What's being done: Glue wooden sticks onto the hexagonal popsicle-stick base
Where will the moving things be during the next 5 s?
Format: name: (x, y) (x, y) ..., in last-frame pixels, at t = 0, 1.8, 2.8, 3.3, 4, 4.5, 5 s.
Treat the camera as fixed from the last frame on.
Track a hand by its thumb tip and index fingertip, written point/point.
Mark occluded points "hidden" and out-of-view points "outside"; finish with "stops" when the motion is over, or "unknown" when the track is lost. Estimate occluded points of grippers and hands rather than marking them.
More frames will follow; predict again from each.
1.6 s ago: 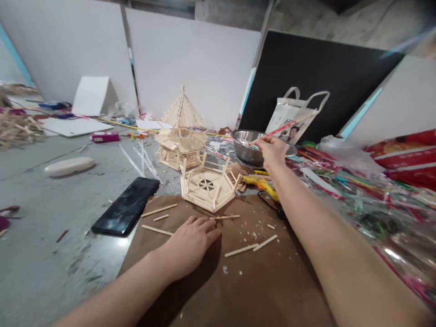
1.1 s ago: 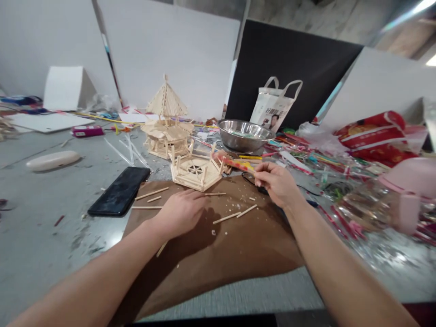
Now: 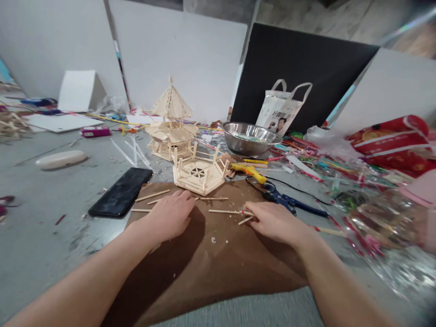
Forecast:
red and clear chopstick wrapper: (315, 229) (256, 235) (240, 216) (227, 206) (152, 148) (173, 184) (173, 184)
long wooden chopstick: hidden hidden (264, 205) (259, 189) (235, 191) (233, 197) (230, 197)
long wooden chopstick: hidden hidden (268, 208) (261, 191) (241, 201) (239, 211) (232, 199)
short wooden stick: (246, 220) hidden hidden (210, 227) stops
left hand: (188, 215)/(193, 210) (221, 227)/(233, 208) (219, 224)/(217, 230) (211, 212)/(205, 219) (145, 160)/(146, 159) (178, 177)/(181, 165) (219, 216)/(216, 224)
right hand: (251, 219)/(247, 217) (300, 260)/(250, 231) (226, 207)/(204, 210) (287, 174)/(274, 180) (266, 176)/(262, 179) (259, 179)/(254, 180) (244, 189)/(237, 189)

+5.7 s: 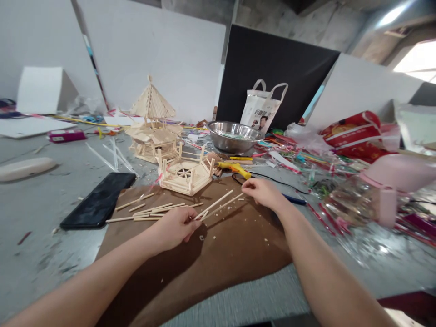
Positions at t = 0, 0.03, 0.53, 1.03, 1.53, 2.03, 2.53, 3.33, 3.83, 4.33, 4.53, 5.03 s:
blue-handled cutter: (292, 199) (292, 199) (292, 199) (272, 202) (278, 191) (272, 178) (246, 186) (250, 186) (249, 186) (246, 194) (244, 205) (235, 208)
long wooden chopstick: (214, 204) (214, 204) (211, 204) (209, 198) (207, 189) (201, 175) (197, 174) (200, 176) (199, 177) (207, 187) (210, 190) (207, 196)
long wooden chopstick: (223, 206) (223, 206) (219, 209) (217, 204) (219, 192) (219, 179) (219, 177) (217, 184) (217, 185) (213, 190) (213, 192) hidden
left hand: (203, 221)/(193, 233) (202, 221)/(191, 234) (198, 218)/(191, 228) (195, 214)/(191, 224) (194, 208)/(189, 217) (193, 199)/(192, 208) (193, 197)/(191, 208) (194, 199)/(193, 209) (195, 199)/(194, 210) (195, 206)/(191, 211) (193, 206)/(188, 214) (189, 210)/(185, 214)
right hand: (242, 190)/(242, 191) (242, 192)/(242, 192) (245, 190)/(239, 190) (268, 208)/(269, 192) (290, 200)/(287, 193) (267, 186)/(264, 188) (244, 197)/(241, 195) (248, 197)/(246, 197) (246, 196)/(248, 198) (241, 201)/(245, 206) (238, 209)/(241, 215) (231, 213)/(235, 218)

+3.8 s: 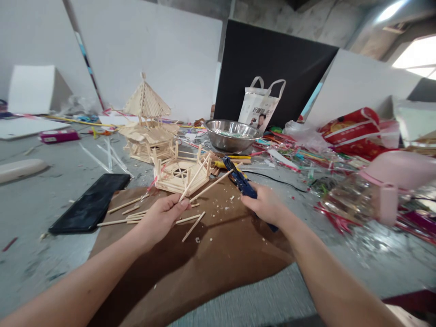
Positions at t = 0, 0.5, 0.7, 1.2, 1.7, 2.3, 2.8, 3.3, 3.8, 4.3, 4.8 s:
blue-handled cutter: (245, 186) (242, 194) (240, 206) (231, 209) (230, 211) (229, 208) (236, 209) (245, 205) (246, 205) (233, 207) (230, 214)
long wooden chopstick: (194, 177) (202, 187) (206, 190) (203, 196) (203, 198) (203, 198) (202, 192) (202, 192) (202, 195) (200, 188) (200, 197)
long wooden chopstick: (211, 185) (208, 191) (208, 192) hidden hidden hidden (202, 197) (208, 190) (201, 207) stops
left hand: (189, 201)/(189, 211) (190, 207)/(186, 212) (188, 208)/(183, 215) (184, 211)/(181, 215) (185, 212)/(183, 214) (185, 213)/(181, 215) (186, 209)/(182, 217) (181, 210)/(191, 197) (177, 210)/(187, 200) (180, 204)/(181, 204) (182, 210)/(185, 209)
right hand: (243, 197)/(245, 198) (238, 201)/(242, 207) (234, 209)/(238, 216) (228, 214)/(232, 219) (228, 214)/(232, 219) (227, 213)/(233, 218) (232, 207)/(229, 214) (243, 201)/(231, 203) (246, 201)/(231, 201) (228, 209)/(226, 215) (226, 219)/(231, 224)

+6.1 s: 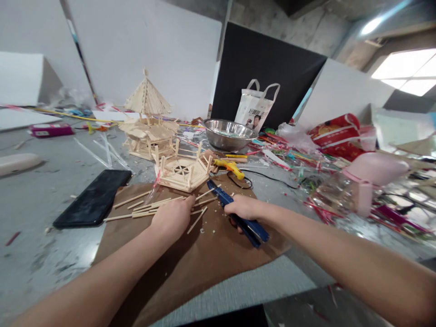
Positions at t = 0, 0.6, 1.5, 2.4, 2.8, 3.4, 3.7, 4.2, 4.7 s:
blue-handled cutter: (233, 209) (232, 209) (232, 209) (234, 199) (234, 193) (233, 192) (232, 192) (232, 187) (236, 188)
long wooden chopstick: (204, 193) (204, 194) (204, 194) (207, 183) (210, 182) (212, 186) (212, 186) (212, 188) (212, 190)
left hand: (187, 209)/(189, 209) (186, 209)/(189, 209) (187, 208)/(189, 209) (191, 196)/(191, 200) (196, 195)/(195, 205) (199, 200)/(200, 208) (199, 199)/(200, 206) (200, 200)/(201, 209) (197, 201)/(193, 210)
right hand: (227, 214)/(230, 216) (225, 214)/(229, 217) (224, 213)/(228, 217) (229, 207)/(231, 208) (231, 204)/(230, 196) (233, 205)/(230, 191) (233, 204)/(232, 195) (236, 202)/(227, 178) (236, 192)/(238, 176)

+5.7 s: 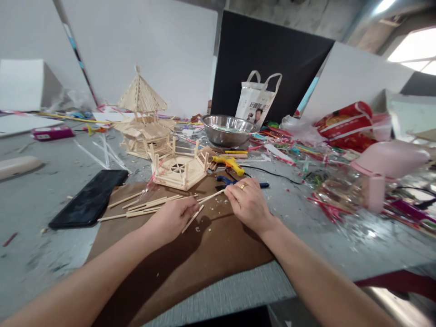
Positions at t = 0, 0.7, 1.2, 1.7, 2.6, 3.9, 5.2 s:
blue-handled cutter: (238, 183) (238, 183) (235, 182) (238, 190) (240, 187) (245, 171) (228, 185)
long wooden chopstick: (211, 196) (201, 198) (200, 197) (198, 191) (197, 186) (171, 171) (204, 186)
left hand: (197, 207)/(191, 218) (187, 203)/(185, 209) (185, 203)/(182, 209) (184, 199)/(184, 205) (184, 196)/(182, 205) (182, 186)/(184, 188) (193, 202)/(198, 195)
right hand: (228, 192)/(226, 196) (228, 190)/(222, 191) (221, 184)/(215, 177) (243, 212)/(250, 181) (250, 199)/(248, 182) (240, 188)/(241, 177) (236, 204)/(229, 179)

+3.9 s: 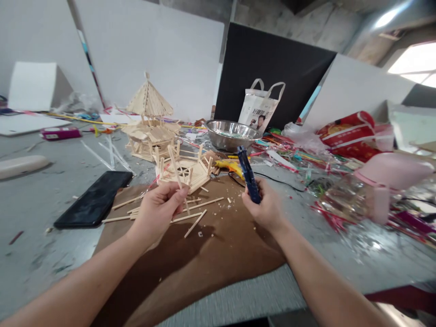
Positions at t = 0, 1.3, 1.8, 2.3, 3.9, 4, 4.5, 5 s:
blue-handled cutter: (249, 177) (232, 191) (232, 192) (229, 194) (244, 225) (244, 224) (252, 235) (252, 237)
long wooden chopstick: (177, 175) (208, 191) (208, 191) (204, 189) (210, 206) (210, 206) (215, 215) (216, 214)
left hand: (187, 191)/(189, 192) (198, 207)/(202, 200) (197, 206)/(202, 198) (194, 202)/(197, 197) (197, 217)/(202, 213) (196, 217)/(201, 212) (201, 226)/(210, 219) (199, 227)/(208, 218)
right hand: (244, 194)/(245, 183) (239, 210)/(233, 185) (238, 212)/(232, 188) (234, 214)/(227, 193) (238, 229)/(242, 235) (239, 231)/(242, 236) (236, 227)/(248, 237) (238, 209)/(248, 239)

